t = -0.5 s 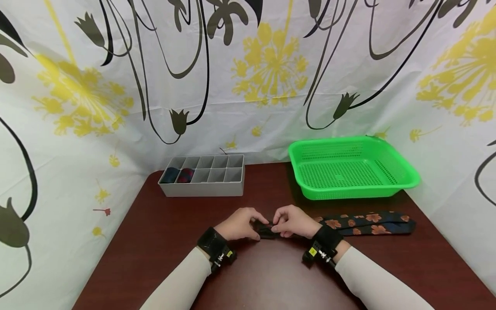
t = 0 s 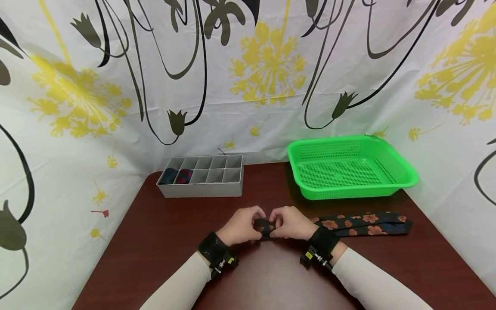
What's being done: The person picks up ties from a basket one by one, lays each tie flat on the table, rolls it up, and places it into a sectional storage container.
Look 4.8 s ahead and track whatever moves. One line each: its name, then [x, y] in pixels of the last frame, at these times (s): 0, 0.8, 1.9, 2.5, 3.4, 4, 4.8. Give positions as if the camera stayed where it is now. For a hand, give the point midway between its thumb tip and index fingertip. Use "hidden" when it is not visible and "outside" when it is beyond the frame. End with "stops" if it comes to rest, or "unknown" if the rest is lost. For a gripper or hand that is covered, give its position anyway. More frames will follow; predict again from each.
dark tie with orange flowers: [341, 225] [268, 223] [272, 223] [274, 222] [274, 221] stops
right hand: [273, 231] [275, 230] [281, 230] [286, 230] [287, 227] stops

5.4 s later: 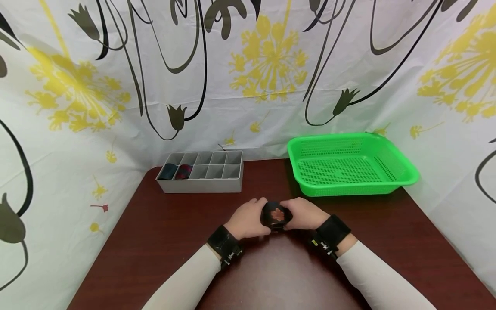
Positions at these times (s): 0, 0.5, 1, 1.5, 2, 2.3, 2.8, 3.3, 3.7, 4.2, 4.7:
dark tie with orange flowers: [275, 215] [276, 215] [275, 214] [271, 209] [266, 208] [230, 173] [198, 166] stops
left hand: [271, 221] [273, 223] [272, 219] [269, 202] [267, 202] [229, 172] [190, 163] [190, 165] [193, 166] [197, 168] [200, 171]
right hand: [285, 223] [285, 222] [286, 222] [279, 215] [271, 208] [277, 200] [278, 201] [278, 204] [278, 204] stops

